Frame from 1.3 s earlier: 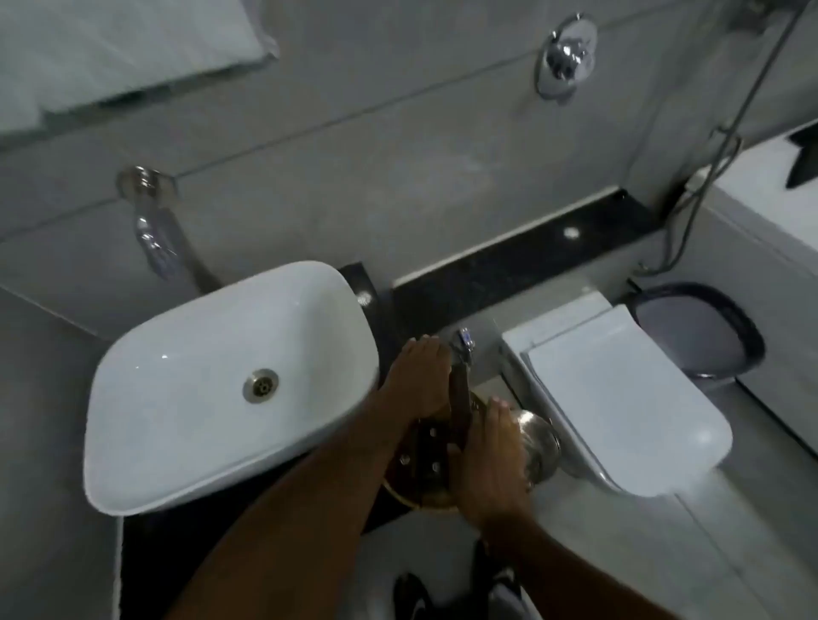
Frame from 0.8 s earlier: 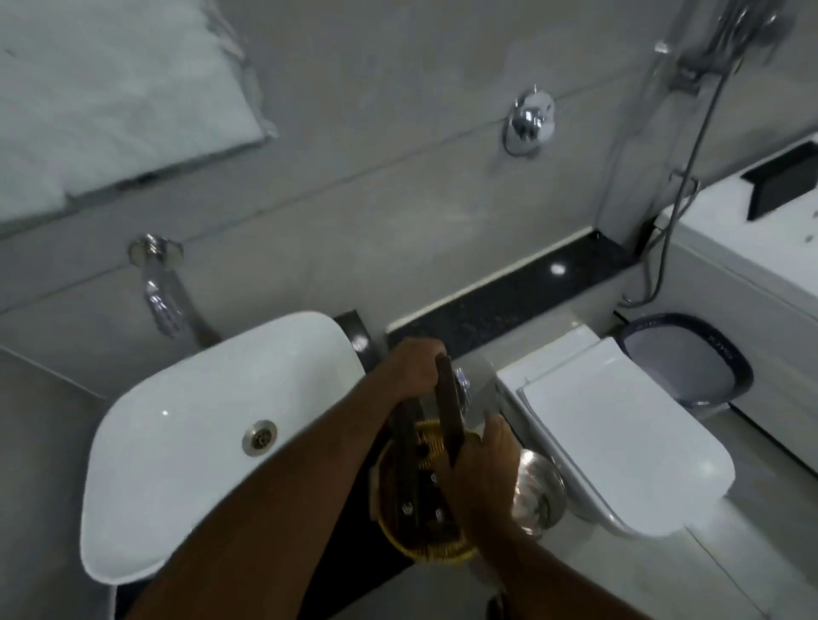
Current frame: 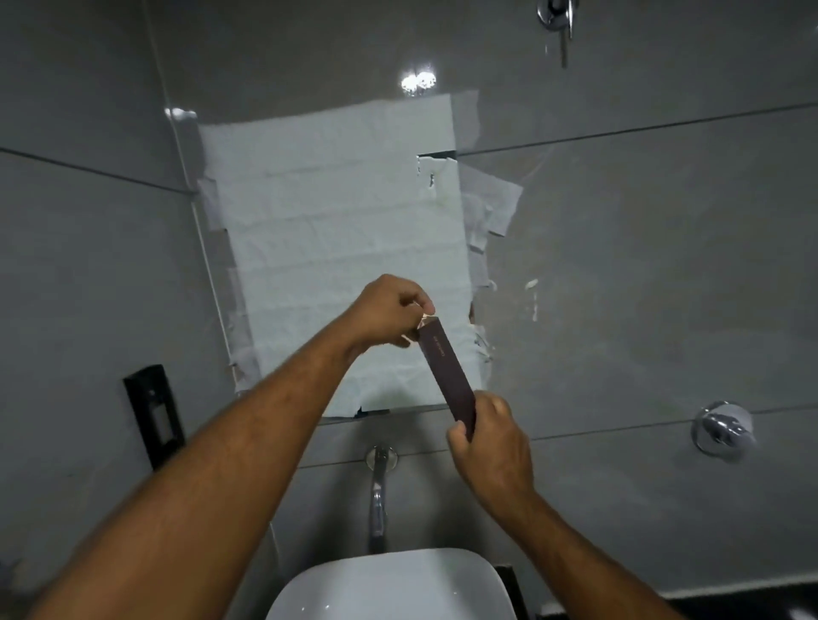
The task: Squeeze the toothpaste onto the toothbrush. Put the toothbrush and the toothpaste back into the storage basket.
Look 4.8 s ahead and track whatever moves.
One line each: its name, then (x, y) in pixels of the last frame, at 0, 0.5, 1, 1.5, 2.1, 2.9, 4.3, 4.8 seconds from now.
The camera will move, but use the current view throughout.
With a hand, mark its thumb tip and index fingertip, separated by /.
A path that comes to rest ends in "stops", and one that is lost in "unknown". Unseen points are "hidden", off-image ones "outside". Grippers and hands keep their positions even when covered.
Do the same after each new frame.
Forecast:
long dark brown carton: (449, 375) (385, 388) (396, 363) (420, 330) (522, 439) outside outside hidden
white toothbrush: hidden hidden (385, 449) (328, 403) (451, 467) outside hidden outside
small toothpaste tube: hidden hidden (391, 450) (335, 411) (468, 469) outside outside outside
left hand: (418, 314)/(429, 319) (391, 438)/(411, 438) (375, 425)/(405, 435) (333, 418)/(348, 422) (465, 483)/(477, 493) outside outside outside
right hand: (454, 421)/(467, 404) (414, 359)/(403, 355) (430, 336)/(412, 330) (455, 383)/(453, 360) (532, 482)/(532, 461) outside outside outside

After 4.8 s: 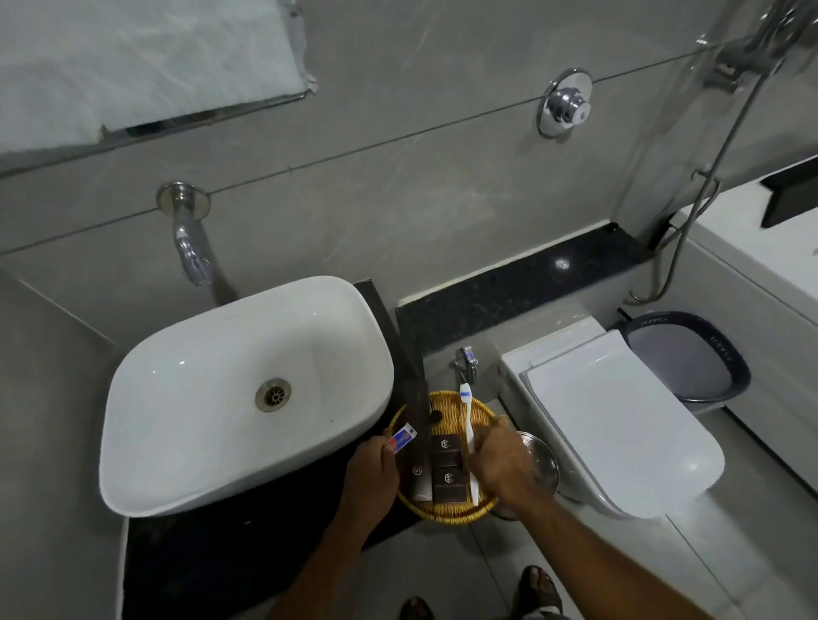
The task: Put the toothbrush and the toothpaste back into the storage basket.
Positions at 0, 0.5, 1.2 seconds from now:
small toothpaste tube: (400, 440) (406, 437) (482, 441)
left hand: (387, 443)/(395, 449) (391, 440)/(398, 443) (422, 469)/(409, 428)
right hand: (471, 454)/(471, 459) (468, 432)/(467, 443) (478, 459)/(492, 442)

